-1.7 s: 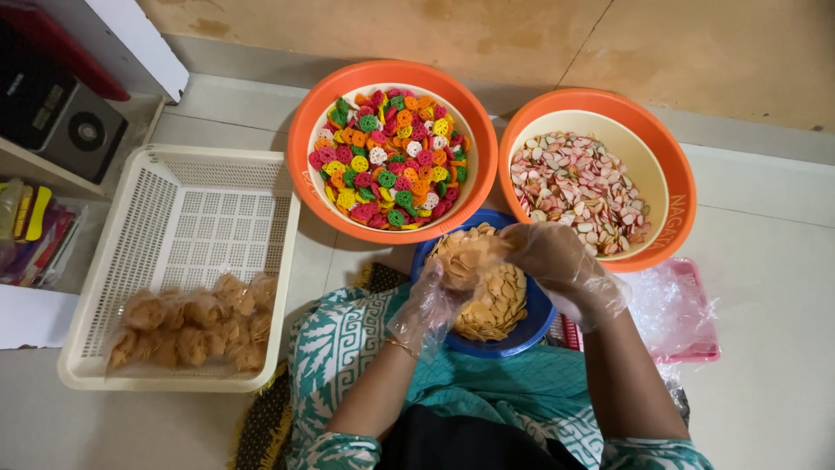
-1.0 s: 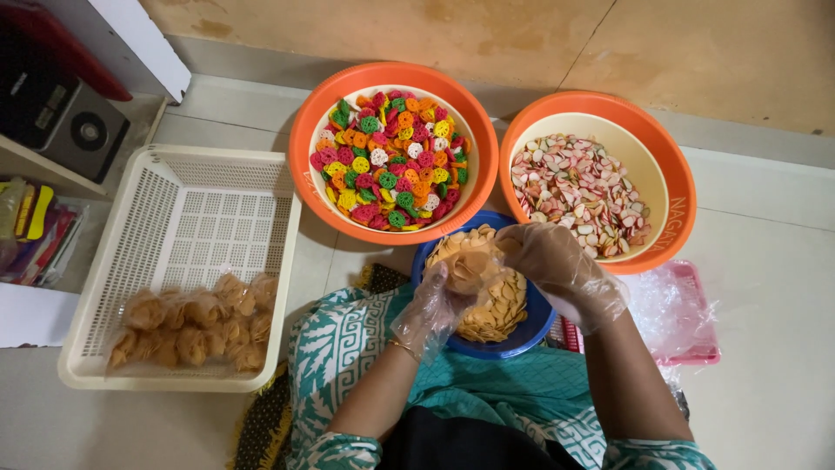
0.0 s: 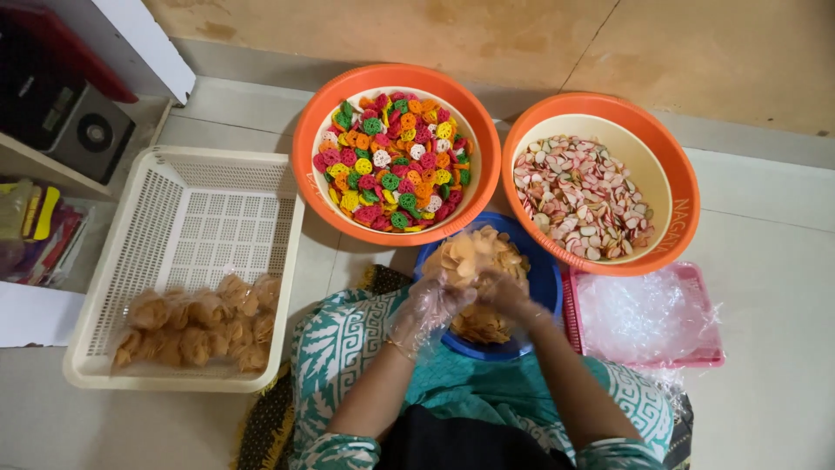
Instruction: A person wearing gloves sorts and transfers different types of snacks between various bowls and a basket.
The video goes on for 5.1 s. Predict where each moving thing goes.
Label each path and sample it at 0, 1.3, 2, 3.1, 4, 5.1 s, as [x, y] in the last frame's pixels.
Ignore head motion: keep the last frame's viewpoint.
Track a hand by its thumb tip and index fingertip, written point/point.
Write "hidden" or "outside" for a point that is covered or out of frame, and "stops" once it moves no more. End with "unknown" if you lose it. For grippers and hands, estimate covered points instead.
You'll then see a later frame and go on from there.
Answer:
clear plastic bag of tan chips: [458, 261] [457, 264] [468, 267] [465, 265] [471, 263] [413, 282]
left hand: [448, 267]/[459, 263] [448, 265]/[442, 270] [455, 265]/[462, 258] [444, 256]/[462, 259] [441, 252]/[463, 251] [412, 259]/[402, 258]
right hand: [474, 299]/[476, 274] [491, 273]/[504, 278] [494, 238]/[486, 232] [499, 243]/[495, 257] [492, 256]/[475, 236] [397, 276]/[388, 273]

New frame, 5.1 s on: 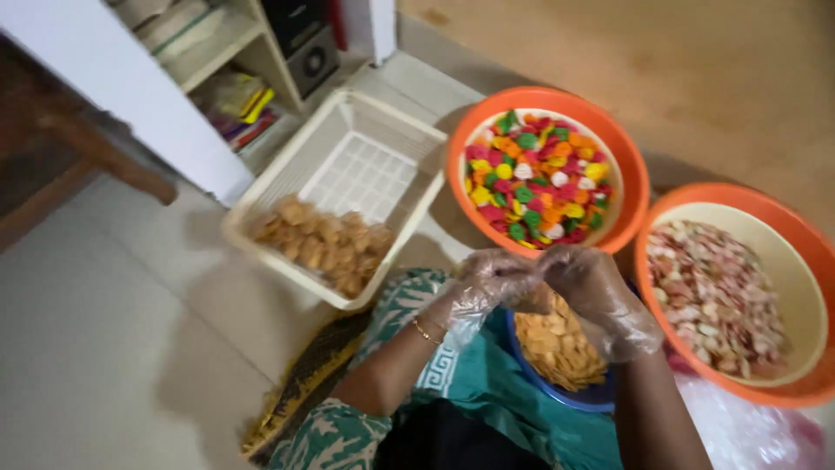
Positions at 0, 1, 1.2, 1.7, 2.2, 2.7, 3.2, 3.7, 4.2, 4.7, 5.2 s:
clear plastic bag of tan chips: [528, 292] [331, 196] [331, 202] [347, 206] stops
clear plastic bag: hidden hidden hidden hidden hidden hidden [762, 442] [634, 335] [648, 315] [653, 320] [641, 317]
left hand: [528, 275]/[519, 270] [364, 203]/[374, 201] [364, 218]/[367, 211] [379, 247]/[385, 230] [586, 354]/[597, 329] [732, 441]/[740, 411] [707, 432]/[713, 392] [591, 314]/[592, 314] [604, 318]/[599, 322] [606, 309]/[596, 323] [603, 312]/[592, 312]
right hand: [537, 274]/[530, 268] [342, 189]/[339, 192] [345, 213]/[344, 219] [374, 242]/[370, 222] [583, 343]/[583, 318] [657, 415]/[668, 404] [811, 429]/[814, 444] [663, 352]/[676, 358] [693, 332]/[714, 305] [720, 332]/[724, 315] [671, 335]/[678, 328]

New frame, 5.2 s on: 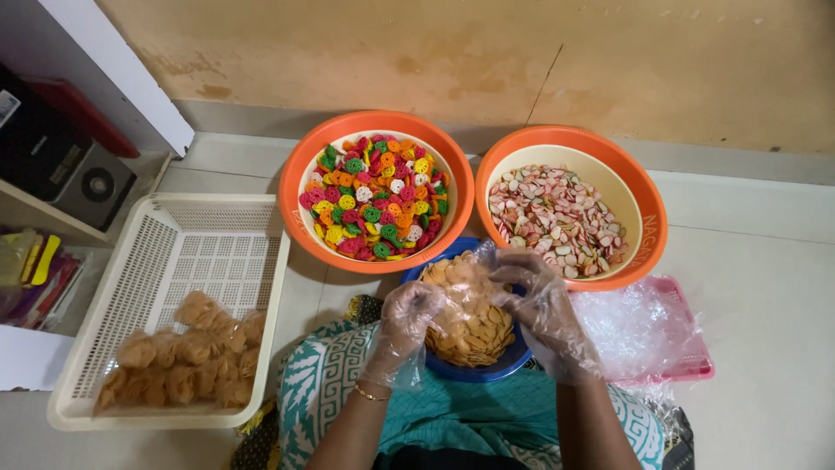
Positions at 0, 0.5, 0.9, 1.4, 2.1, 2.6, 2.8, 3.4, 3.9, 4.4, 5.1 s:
clear plastic bag: [467, 287] [465, 296] [467, 298] [470, 295] [467, 304] [464, 291] [462, 294] [440, 287] [442, 285] [458, 285] [467, 281]
left hand: [444, 296]/[439, 300] [443, 294]/[438, 305] [442, 295]/[438, 314] [446, 286]/[434, 272] [467, 305]/[465, 298] [455, 309]/[457, 299] [463, 310]/[459, 310] [436, 277]/[432, 280] [434, 269]/[432, 265] [444, 275]/[442, 272] [465, 276]/[468, 268]
right hand: [484, 294]/[487, 285] [508, 272]/[500, 255] [519, 283]/[498, 281] [495, 291]/[501, 297] [463, 306]/[484, 311] [482, 301]/[479, 298] [479, 304]/[473, 296] [428, 338]/[449, 315] [451, 334]/[462, 330] [484, 292]/[485, 281] [471, 268]/[473, 252]

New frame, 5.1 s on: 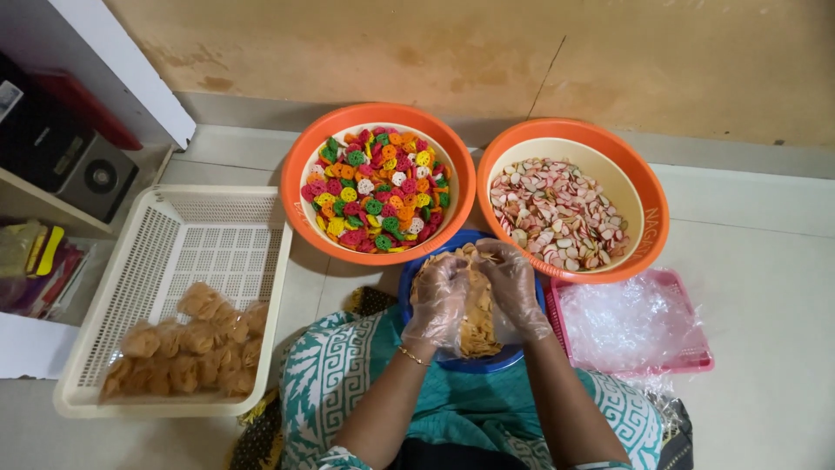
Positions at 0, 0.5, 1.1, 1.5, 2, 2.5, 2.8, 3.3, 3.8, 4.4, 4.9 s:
clear plastic bag: [468, 274] [467, 277] [465, 280] [452, 286] [450, 275] [450, 273] [438, 274] [430, 274] [432, 275] [449, 271] [450, 271]
left hand: [466, 269]/[469, 261] [465, 266]/[465, 253] [464, 261]/[459, 248] [430, 271]/[456, 276] [418, 269]/[436, 262] [414, 257]/[430, 266] [403, 260]/[414, 268] [395, 248]/[423, 255] [396, 247]/[415, 255] [409, 250]/[424, 266] [411, 248]/[427, 266]
right hand: [472, 262]/[474, 246] [480, 279]/[474, 270] [465, 300]/[465, 284] [458, 289]/[459, 270] [461, 264]/[463, 256] [472, 269]/[479, 247] [460, 297]/[472, 285] [457, 329]/[465, 332] [484, 271]/[486, 271] [473, 256]/[468, 244] [474, 257]/[460, 244]

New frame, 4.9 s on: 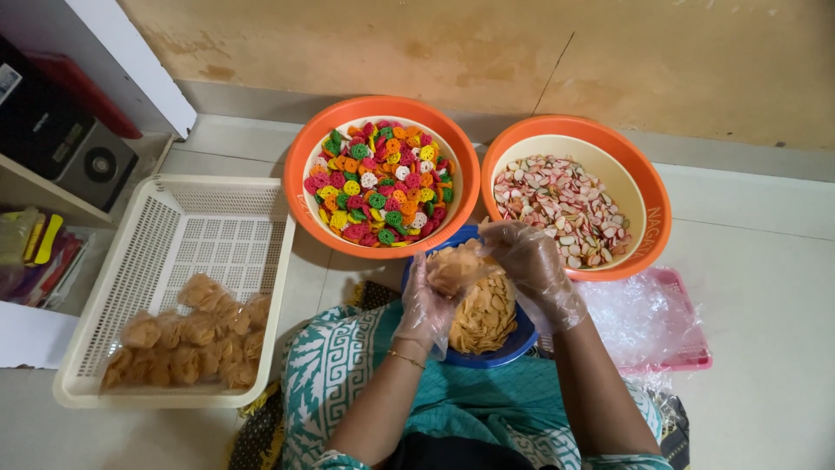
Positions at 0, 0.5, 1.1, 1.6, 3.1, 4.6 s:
left hand: [418, 243]/[433, 261] [420, 243]/[437, 260] [421, 248]/[440, 271] [425, 245]/[444, 269] [424, 259]/[428, 254] [439, 256]/[457, 256]
right hand: [482, 253]/[468, 240] [475, 249]/[469, 238] [468, 250]/[458, 249] [482, 243]/[474, 229] [455, 320]/[460, 318] [490, 232]/[469, 252]

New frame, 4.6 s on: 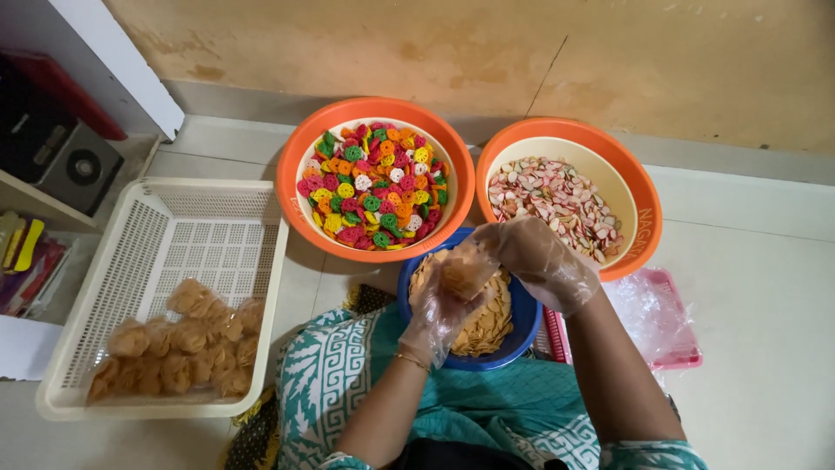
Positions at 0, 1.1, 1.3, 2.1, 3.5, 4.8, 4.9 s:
clear plastic bag: [466, 270] [445, 268] [444, 268] [441, 268] [453, 266] [427, 268] [428, 269]
left hand: [438, 259]/[455, 259] [414, 261]/[432, 254] [414, 259]/[434, 252] [411, 258]/[428, 252] [426, 260]/[438, 254] [414, 266]/[418, 259] [413, 265]/[418, 260]
right hand: [491, 235]/[470, 256] [433, 341]/[456, 339] [444, 330]/[462, 331] [473, 318]/[476, 312] [467, 249]/[453, 241] [428, 334]/[461, 326] [438, 334]/[470, 327]

